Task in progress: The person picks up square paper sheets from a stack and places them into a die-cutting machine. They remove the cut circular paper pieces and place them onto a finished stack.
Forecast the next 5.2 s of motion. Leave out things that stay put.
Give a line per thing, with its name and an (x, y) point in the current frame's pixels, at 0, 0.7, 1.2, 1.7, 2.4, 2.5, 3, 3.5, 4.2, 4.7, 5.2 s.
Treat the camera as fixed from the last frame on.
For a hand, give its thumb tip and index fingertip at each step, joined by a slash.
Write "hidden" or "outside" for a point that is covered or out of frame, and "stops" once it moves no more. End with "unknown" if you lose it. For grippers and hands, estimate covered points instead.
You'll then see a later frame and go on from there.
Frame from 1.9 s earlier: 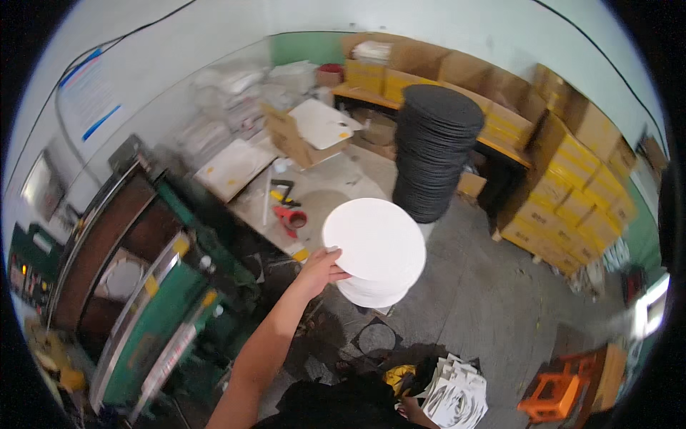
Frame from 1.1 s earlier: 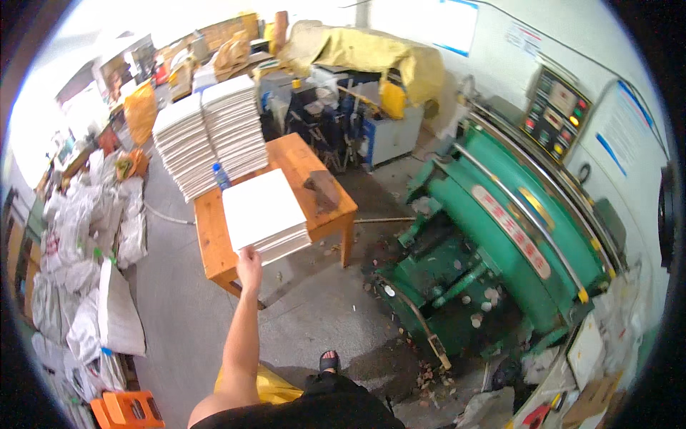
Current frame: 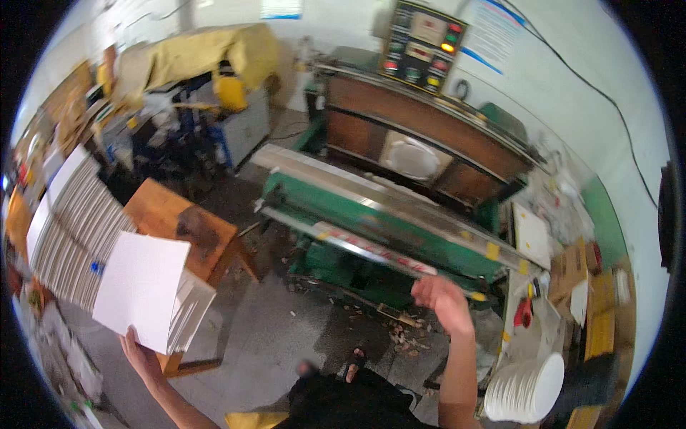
white paper sheet: hidden (388, 220) (464, 257) (484, 314) (467, 343) (466, 350) (549, 377) (543, 386) hidden hidden (546, 380)
white paper sheet: (141, 290) (388, 287) (396, 221) stops
white paper sheet: hidden (209, 258) (209, 258) (209, 258) hidden hidden hidden hidden (150, 299) (148, 293) (129, 295)
white paper offcut frame: hidden hidden hidden hidden (497, 366) (493, 365) outside outside hidden hidden hidden
left hand: (130, 332)/(130, 319) (341, 317)/(344, 313) (384, 249)/(383, 249) (420, 244)/(416, 229) (461, 314)/(458, 315) (463, 331)/(463, 327) (543, 368)/(544, 365) (540, 373)/(534, 366) (170, 344)/(162, 345) (142, 337)/(143, 337) (122, 335)/(120, 324)
right hand: (431, 288)/(421, 282) (414, 227)/(410, 229) (491, 280)/(487, 273) (508, 338)/(506, 333) (481, 376)/(477, 371) (474, 387)/(468, 383) outside outside (420, 371)/(417, 374) (382, 361)/(382, 363) (380, 347)/(379, 348)

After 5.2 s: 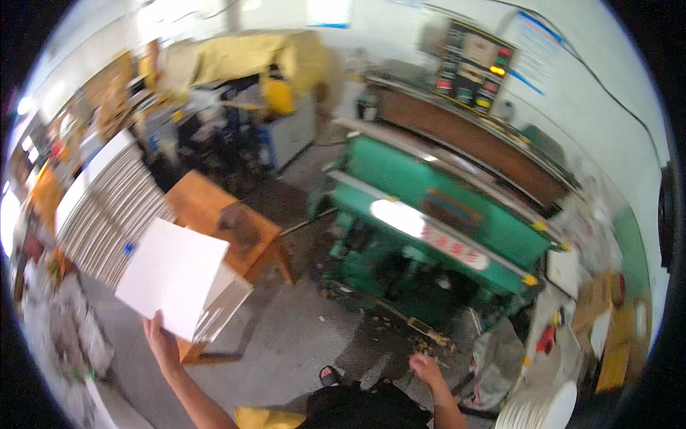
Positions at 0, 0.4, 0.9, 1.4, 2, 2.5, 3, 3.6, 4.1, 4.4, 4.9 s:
white paper sheet: (446, 236) (446, 236) (448, 234) (519, 266) (521, 323) (524, 340) (527, 397) (544, 423) (579, 428) (582, 428) hidden
white paper sheet: (171, 277) (378, 283) (433, 298) (446, 238) (443, 235) (472, 243) (472, 243) (472, 243) hidden hidden hidden
left hand: (156, 313)/(156, 303) (321, 313)/(318, 297) (379, 327)/(381, 321) (426, 261)/(428, 261) (462, 260)/(460, 246) (489, 315)/(487, 323) (495, 356)/(491, 350) (502, 391)/(505, 387) (558, 403)/(556, 403) (561, 402)/(552, 406) (342, 328)/(337, 321)
right hand: (411, 360)/(410, 361) (489, 262)/(485, 260) (462, 247)/(458, 249) (527, 304)/(523, 298) (521, 375)/(524, 366) (495, 398)/(495, 392) (477, 428)/(476, 422) outside outside outside (442, 425)/(438, 427)

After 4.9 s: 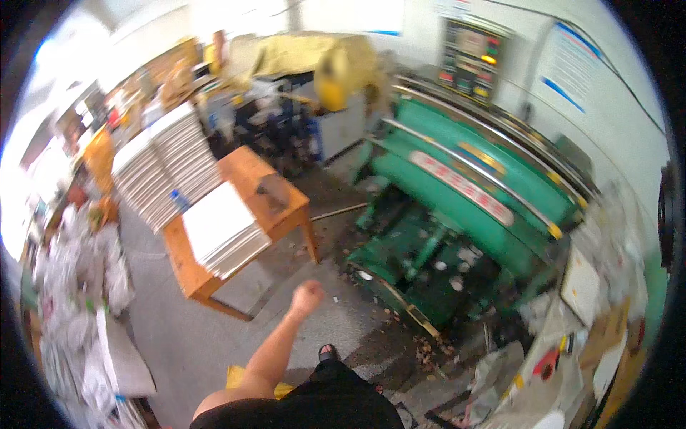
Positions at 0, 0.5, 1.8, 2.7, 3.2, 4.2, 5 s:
white paper sheet: hidden hidden (471, 219) (496, 317) (479, 352) outside hidden
white paper sheet: (218, 222) (206, 230) (421, 236) (423, 221) (455, 219) hidden hidden
white paper sheet: hidden hidden (230, 211) (230, 211) hidden hidden (197, 229)
white paper offcut frame: hidden hidden hidden hidden (492, 397) outside hidden
left hand: (321, 291)/(318, 287) (188, 269)/(189, 271) (404, 262)/(408, 261) (448, 248)/(446, 236) (470, 320)/(475, 323) (536, 422)/(535, 418) (203, 271)/(197, 272)
right hand: (416, 422)/(413, 423) (393, 352)/(394, 353) (492, 247)/(488, 243) (495, 360)/(502, 356) (463, 396)/(461, 392) outside (412, 395)/(407, 402)

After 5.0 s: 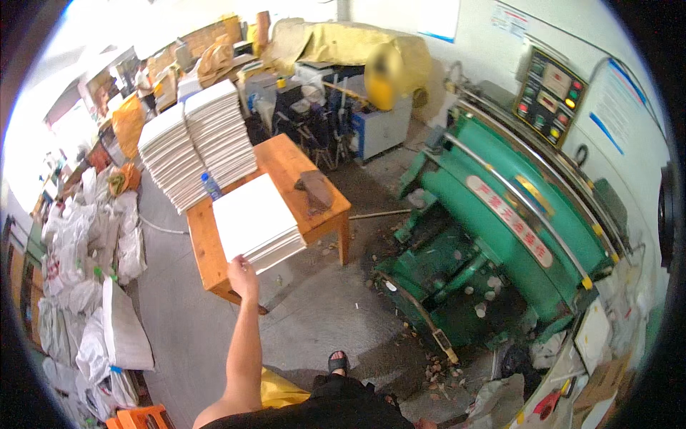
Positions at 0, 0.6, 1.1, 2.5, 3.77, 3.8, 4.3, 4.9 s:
white paper sheet: hidden hidden hidden (529, 344) (533, 424) outside outside outside
white paper sheet: (254, 218) (248, 214) (255, 194) (493, 256) stops
left hand: (247, 258)/(241, 258) (222, 263)/(227, 265) (224, 222)/(229, 218) (470, 277)/(470, 278) (526, 398)/(528, 401) (534, 402)/(536, 405) outside (448, 367)/(453, 358)
right hand: (425, 421)/(418, 427) (414, 382)/(412, 384) (457, 336)/(455, 332) (526, 379)/(527, 374) outside outside outside outside

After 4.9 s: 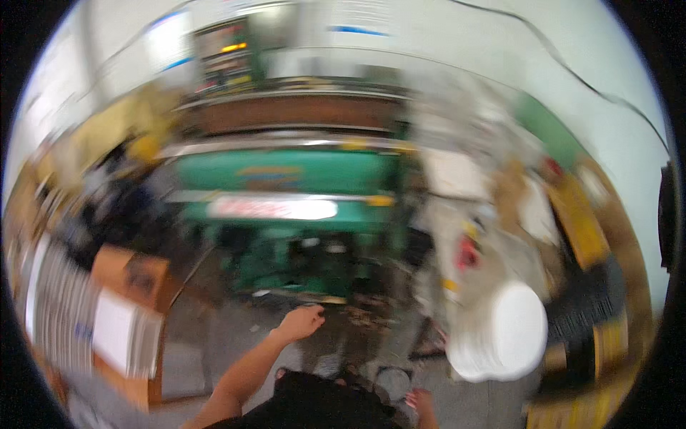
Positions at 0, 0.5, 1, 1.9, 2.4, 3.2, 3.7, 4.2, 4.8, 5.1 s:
white paper sheet: (286, 206) (286, 206) (286, 206) (286, 206) (286, 204) (398, 267) (387, 283) (381, 324) (525, 323) (516, 331)
white paper sheet: (114, 331) (123, 329) (130, 342) (236, 299) (267, 290) (282, 215) (286, 215) (285, 200) stops
white paper offcut frame: hidden hidden hidden hidden hidden hidden hidden (435, 340) outside outside
left hand: (321, 318)/(320, 308) (133, 370)/(129, 376) (143, 382)/(144, 378) (204, 322)/(210, 315) (239, 314)/(249, 309) (291, 236)/(288, 236) (325, 220)/(319, 210) (348, 305)/(357, 306) (504, 323)/(505, 323) (503, 332)/(500, 331)
right hand: (417, 388)/(412, 390) (339, 342)/(341, 345) (340, 357)/(342, 359) (328, 205)/(333, 206) (312, 211)/(311, 213) (426, 300)/(428, 291) (410, 324)/(417, 312) (397, 372)/(396, 367) outside outside

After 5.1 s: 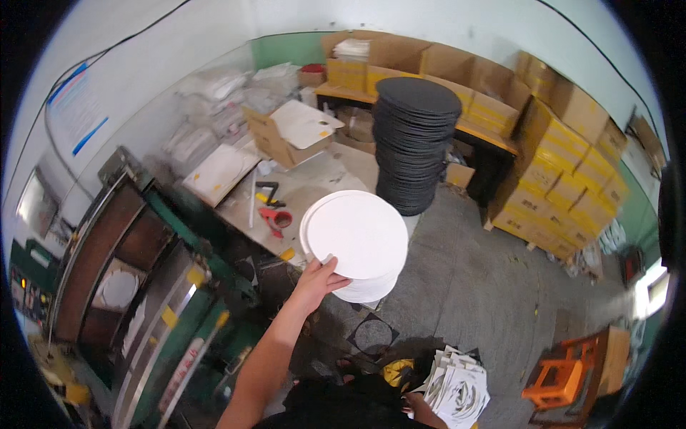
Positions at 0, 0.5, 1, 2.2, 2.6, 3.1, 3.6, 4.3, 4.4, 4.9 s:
white paper sheet: (135, 327) (135, 327) (135, 327) (135, 327) (148, 348) (138, 316) (195, 319) (194, 346) (199, 345) (222, 342)
white paper sheet: hidden hidden outside outside (202, 423) (162, 360) (149, 342) stops
left hand: (334, 258)/(338, 255) (238, 401)/(243, 403) unknown
right hand: (404, 396)/(407, 397) (387, 334)/(388, 337) (298, 360)/(302, 359) (152, 358)/(154, 354) (163, 325)/(168, 327) (168, 294)/(168, 296) (251, 309)/(256, 302) (265, 355)/(267, 345) (267, 356)/(268, 346) (295, 352)/(293, 342)

